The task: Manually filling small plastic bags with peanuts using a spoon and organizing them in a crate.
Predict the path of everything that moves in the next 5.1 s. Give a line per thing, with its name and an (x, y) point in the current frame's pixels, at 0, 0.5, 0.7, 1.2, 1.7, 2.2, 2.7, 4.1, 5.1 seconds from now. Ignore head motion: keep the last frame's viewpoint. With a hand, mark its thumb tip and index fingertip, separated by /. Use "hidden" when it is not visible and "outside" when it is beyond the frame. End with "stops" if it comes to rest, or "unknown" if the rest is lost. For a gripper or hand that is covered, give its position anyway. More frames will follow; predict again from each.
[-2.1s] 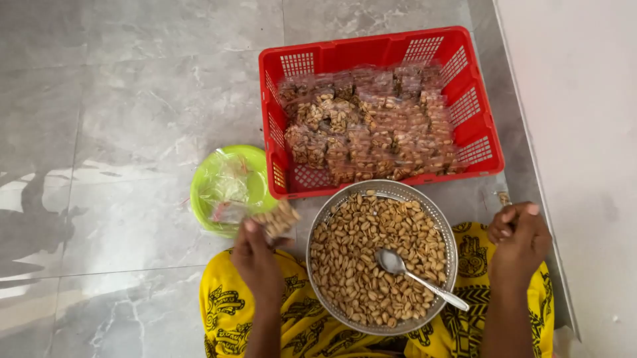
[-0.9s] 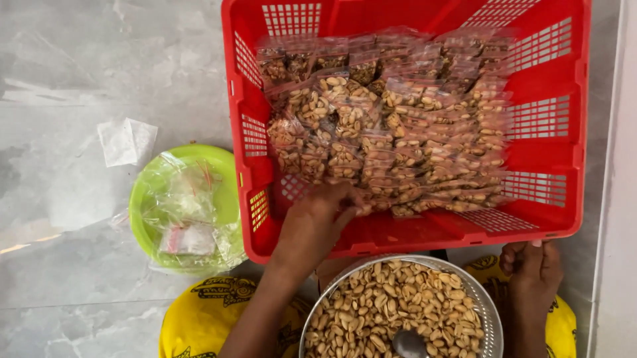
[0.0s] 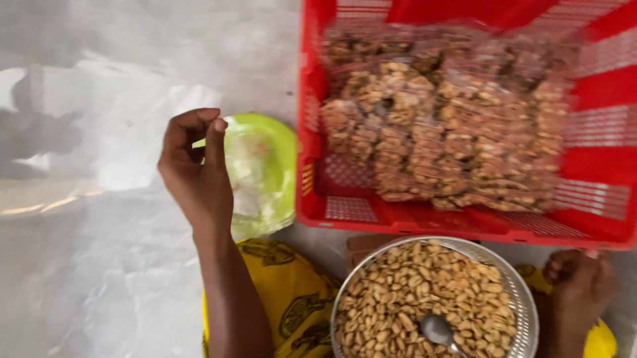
small clear plastic peanut bag: hidden hidden hidden (234, 217) outside outside outside outside outside
left hand: (216, 120)/(215, 117) (241, 173)/(245, 131) (253, 164)/(241, 145) (235, 224)/(251, 212) outside outside outside outside outside
right hand: (595, 248)/(559, 263) (574, 251)/(565, 247) (579, 251)/(561, 246) (598, 278)/(580, 268) outside outside outside outside outside

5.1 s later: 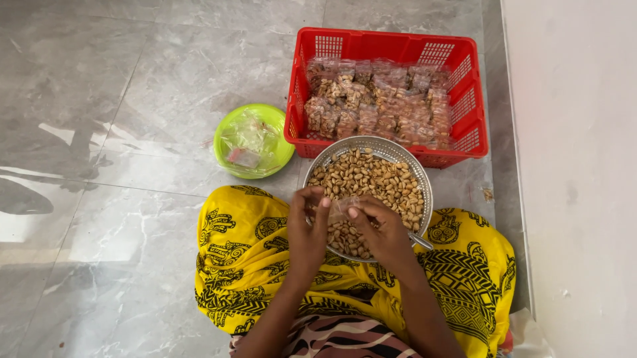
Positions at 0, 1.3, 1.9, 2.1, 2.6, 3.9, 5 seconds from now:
metal spoon: (417, 239) (417, 239) (390, 218) (390, 199) (420, 179) (397, 196) (390, 202)
left hand: (325, 198)/(322, 193) (352, 215)/(354, 195) (345, 208)/(339, 186) (346, 210)/(337, 187) (347, 211)/(339, 187) (356, 214)/(352, 191) (357, 210)/(351, 190)
right hand: (351, 206)/(337, 207) (355, 213)/(347, 207) (405, 234)/(407, 231) (411, 207)/(409, 203) (452, 182)/(443, 181) (421, 197)/(408, 198) (401, 199)/(393, 200)

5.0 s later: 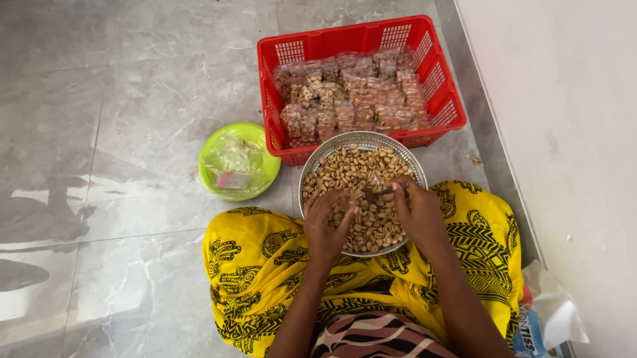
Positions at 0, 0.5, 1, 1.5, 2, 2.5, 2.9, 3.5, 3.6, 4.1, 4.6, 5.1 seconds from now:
small clear plastic peanut bag: (341, 207) (347, 205) (346, 205) (340, 205) (363, 223) (364, 231) (360, 232) (368, 212) (367, 212) (352, 210) (329, 211) (333, 212)
metal spoon: (386, 192) (402, 187) (403, 180) (396, 189) (390, 200) (379, 211) (376, 211) (392, 202) (398, 197) (413, 187) (378, 195) (368, 207)
left hand: (355, 206)/(346, 188) (360, 208)/(346, 187) (358, 208)/(346, 186) (325, 194)/(346, 184) (352, 203)/(372, 215) (355, 209)/(371, 223) (347, 206)/(370, 215) (358, 215)/(369, 198) (358, 213)/(367, 196) (341, 206)/(351, 191) (351, 212)/(329, 185) (351, 210)/(339, 194)
right hand: (396, 186)/(388, 188) (428, 180)/(412, 183) (443, 176)/(425, 176) (403, 211)/(390, 204) (388, 202)/(390, 197) (372, 216)/(371, 223) (370, 214)/(365, 217) (395, 196)/(384, 202) (403, 191)/(390, 193) (427, 181)/(412, 188) (389, 207)/(387, 194) (384, 215)/(375, 212)

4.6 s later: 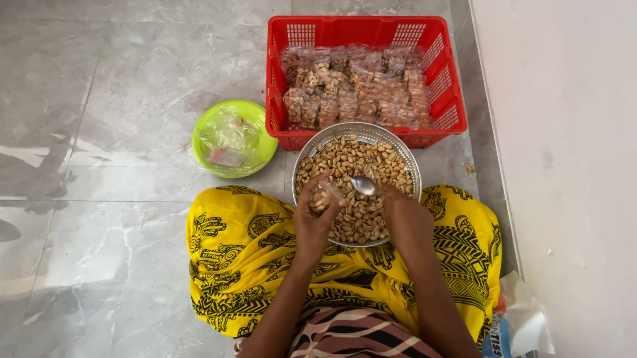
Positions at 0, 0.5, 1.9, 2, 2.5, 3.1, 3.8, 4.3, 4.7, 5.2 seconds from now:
small clear plastic peanut bag: (324, 198) (328, 199) (323, 197) (323, 198) (322, 198) (329, 201) (347, 201) (360, 207) stops
metal spoon: (375, 189) (363, 199) (364, 198) (366, 199) (365, 197) (367, 192) (381, 205) (372, 180) stops
left hand: (347, 201)/(328, 171) (346, 200)/(337, 182) (340, 193)/(332, 177) (338, 194)/(332, 177) (336, 195)/(331, 178) (349, 198)/(338, 184) (361, 203)/(360, 194) (353, 201)/(357, 200) (347, 199)/(357, 205) (356, 198)/(356, 201)
right hand: (384, 202)/(383, 190) (378, 209)/(369, 205) (376, 208)/(369, 203) (379, 210)/(372, 206) (377, 206)/(368, 201) (382, 203)/(369, 191) (390, 195)/(391, 191) (368, 194)/(366, 201) (360, 193)/(361, 205) (364, 190)/(360, 201)

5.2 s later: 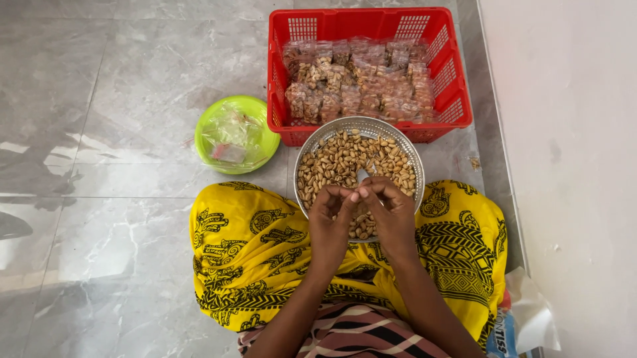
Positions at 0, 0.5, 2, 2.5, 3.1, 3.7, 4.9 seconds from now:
left hand: (354, 195)/(354, 198) (342, 189)/(354, 192) (328, 187)/(337, 196) (340, 192)/(347, 214) stops
right hand: (362, 187)/(358, 198) (368, 181)/(363, 193) (361, 189)/(358, 199) (357, 190)/(358, 211) (363, 189)/(358, 210) (355, 194)/(379, 218) (368, 187)/(375, 218)

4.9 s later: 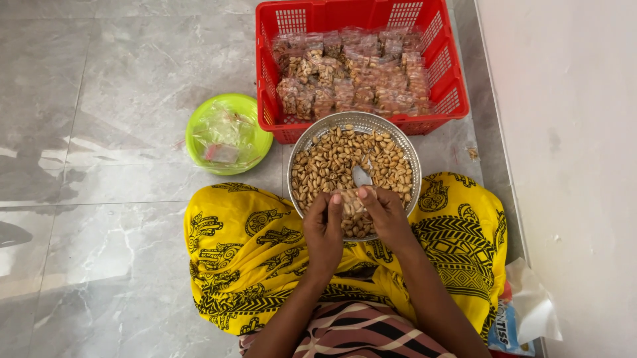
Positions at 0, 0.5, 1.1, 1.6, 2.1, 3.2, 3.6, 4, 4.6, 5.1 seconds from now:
right hand: (362, 185)/(371, 216) (365, 180)/(371, 212) (368, 179)/(365, 207) (365, 186)/(368, 216) (361, 190)/(352, 204) (347, 193)/(360, 193) (345, 200)/(347, 218) (352, 192)/(351, 200) (365, 183)/(359, 210) (344, 203)/(336, 189)

